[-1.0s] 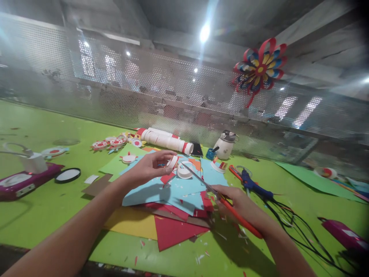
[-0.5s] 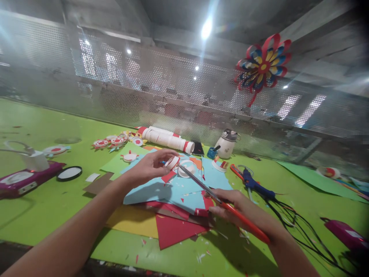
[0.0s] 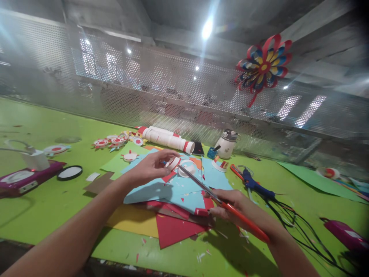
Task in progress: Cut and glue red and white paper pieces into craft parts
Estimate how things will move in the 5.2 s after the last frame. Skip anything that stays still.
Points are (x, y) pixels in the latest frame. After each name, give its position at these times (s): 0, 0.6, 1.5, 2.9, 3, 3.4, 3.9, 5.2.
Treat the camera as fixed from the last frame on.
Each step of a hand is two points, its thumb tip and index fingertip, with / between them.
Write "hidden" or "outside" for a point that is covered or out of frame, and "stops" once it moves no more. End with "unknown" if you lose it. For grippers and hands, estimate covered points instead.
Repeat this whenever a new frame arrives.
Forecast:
red and yellow handled scissors: (216, 198) (216, 198) (216, 199) (215, 198) (214, 196) (210, 194) stops
left hand: (173, 173)/(179, 158) (174, 173)/(180, 159) (173, 174)/(180, 160) (174, 171)/(176, 157) (175, 168)/(175, 153) (179, 169)/(177, 150) (181, 170)/(176, 155) (181, 170)/(176, 156)
right hand: (208, 210)/(207, 209) (208, 211)/(208, 210) (209, 212)/(212, 215) (212, 206)/(211, 209) (212, 202)/(211, 207) (205, 200)/(203, 203) (202, 201)/(199, 199) (205, 203)/(200, 198)

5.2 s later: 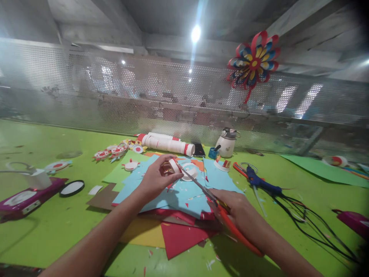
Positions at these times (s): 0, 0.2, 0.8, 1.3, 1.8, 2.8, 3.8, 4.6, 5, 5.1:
red and yellow handled scissors: (213, 199) (213, 198) (214, 197) (213, 197) (215, 196) (214, 197) (220, 207) (220, 212) stops
red and white paper cup base: (174, 166) (174, 167) (175, 167) (175, 168) (175, 168) (176, 168) (167, 166) (170, 174) stops
left hand: (182, 175)/(176, 160) (182, 175)/(176, 161) (183, 177)/(178, 163) (183, 176)/(178, 162) (183, 177)/(178, 162) (183, 177)/(180, 160) (164, 158)/(176, 167) (167, 166)/(177, 173) (168, 168)/(179, 177) (168, 168)/(179, 177)
right hand: (210, 206)/(204, 201) (212, 206)/(205, 201) (213, 205)/(206, 202) (213, 206)/(205, 200) (216, 204)/(205, 195) (221, 209)/(211, 209) (219, 223)/(207, 218) (229, 214)/(211, 229) (228, 213)/(208, 225) (228, 214)/(208, 223)

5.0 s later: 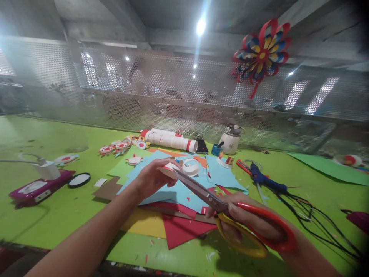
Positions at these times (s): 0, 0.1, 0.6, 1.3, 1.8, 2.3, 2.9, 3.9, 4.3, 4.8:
red and yellow handled scissors: (221, 206) (221, 206) (221, 207) (223, 207) (221, 207) (222, 206) (223, 206) (222, 202) (222, 202) (226, 200)
red and white paper cup base: (170, 169) (170, 170) (170, 171) (170, 171) (170, 171) (170, 172) (171, 171) (172, 169) (169, 163) (174, 162)
left hand: (170, 161)/(180, 171) (170, 161)/(180, 171) (169, 161)/(180, 173) (169, 162)/(180, 172) (170, 162)/(179, 173) (172, 162)/(179, 172) (172, 162)/(177, 171) (174, 159)/(175, 169) (167, 153)/(175, 160) (170, 166)/(178, 152)
right hand: (228, 207)/(209, 218) (229, 208)/(208, 216) (230, 210)/(212, 222) (230, 215)/(213, 225) (228, 213)/(211, 223) (228, 214)/(213, 223) (226, 213)/(224, 232) (218, 211)/(231, 227) (217, 216)/(215, 216) (218, 210)/(214, 207)

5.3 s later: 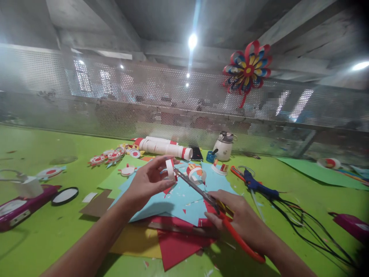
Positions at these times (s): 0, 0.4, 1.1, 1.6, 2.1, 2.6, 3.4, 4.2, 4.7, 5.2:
left hand: (175, 181)/(174, 159) (174, 174)/(165, 158) (174, 178)/(167, 163) (174, 179)/(168, 162) (174, 181)/(171, 160) (175, 180)/(172, 160) (176, 181)/(173, 163) stops
right hand: (209, 214)/(206, 202) (216, 212)/(208, 197) (217, 213)/(206, 195) (216, 215)/(207, 202) (218, 215)/(209, 203) (219, 215)/(208, 202) (220, 215)/(208, 201) (214, 216)/(208, 197) (216, 216)/(209, 199) (221, 215)/(210, 200)

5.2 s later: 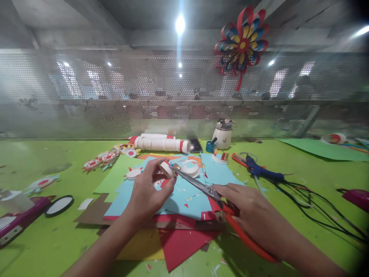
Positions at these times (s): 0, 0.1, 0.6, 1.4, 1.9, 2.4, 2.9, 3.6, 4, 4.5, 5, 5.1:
red and yellow handled scissors: (216, 196) (217, 194) (221, 185) (215, 185) (214, 185) (214, 183) (213, 188) stops
red and white paper cup base: (167, 169) (167, 169) (169, 171) (164, 169) (165, 175) (162, 177) stops
left hand: (174, 178)/(168, 161) (174, 178)/(167, 161) (175, 176)/(170, 161) (164, 170)/(168, 160) (160, 168)/(173, 165) (158, 162)/(174, 177) (159, 162)/(173, 178) (160, 163)/(173, 176) (161, 166)/(173, 177) (159, 163)/(171, 177) (160, 164)/(167, 176) (159, 164)/(167, 176)
right hand: (224, 207)/(211, 193) (226, 203)/(211, 192) (228, 193)/(212, 184) (214, 194)/(206, 185) (216, 194)/(207, 177) (217, 190)/(209, 179) (220, 193)/(206, 181) stops

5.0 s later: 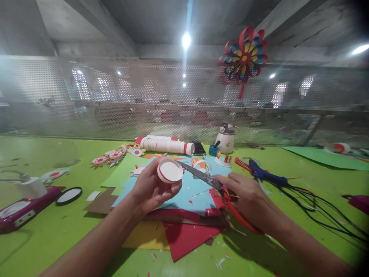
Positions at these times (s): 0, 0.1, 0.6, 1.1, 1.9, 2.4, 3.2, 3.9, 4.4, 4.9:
red and white paper cup base: (170, 170) (170, 170) (170, 171) (174, 171) (182, 168) (178, 165) (171, 162) (173, 164) stops
left hand: (168, 157)/(176, 167) (168, 157)/(176, 167) (168, 157)/(176, 168) (170, 159)/(181, 167) (190, 179)/(184, 157) (187, 174)/(180, 157) (177, 171)/(171, 156) (180, 170)/(175, 158) stops
right hand: (227, 189)/(213, 178) (226, 189)/(212, 179) (228, 185)/(215, 175) (221, 187)/(215, 179) (219, 196)/(209, 184) (219, 194)/(211, 186) (222, 193)/(211, 178) (226, 192)/(211, 177) stops

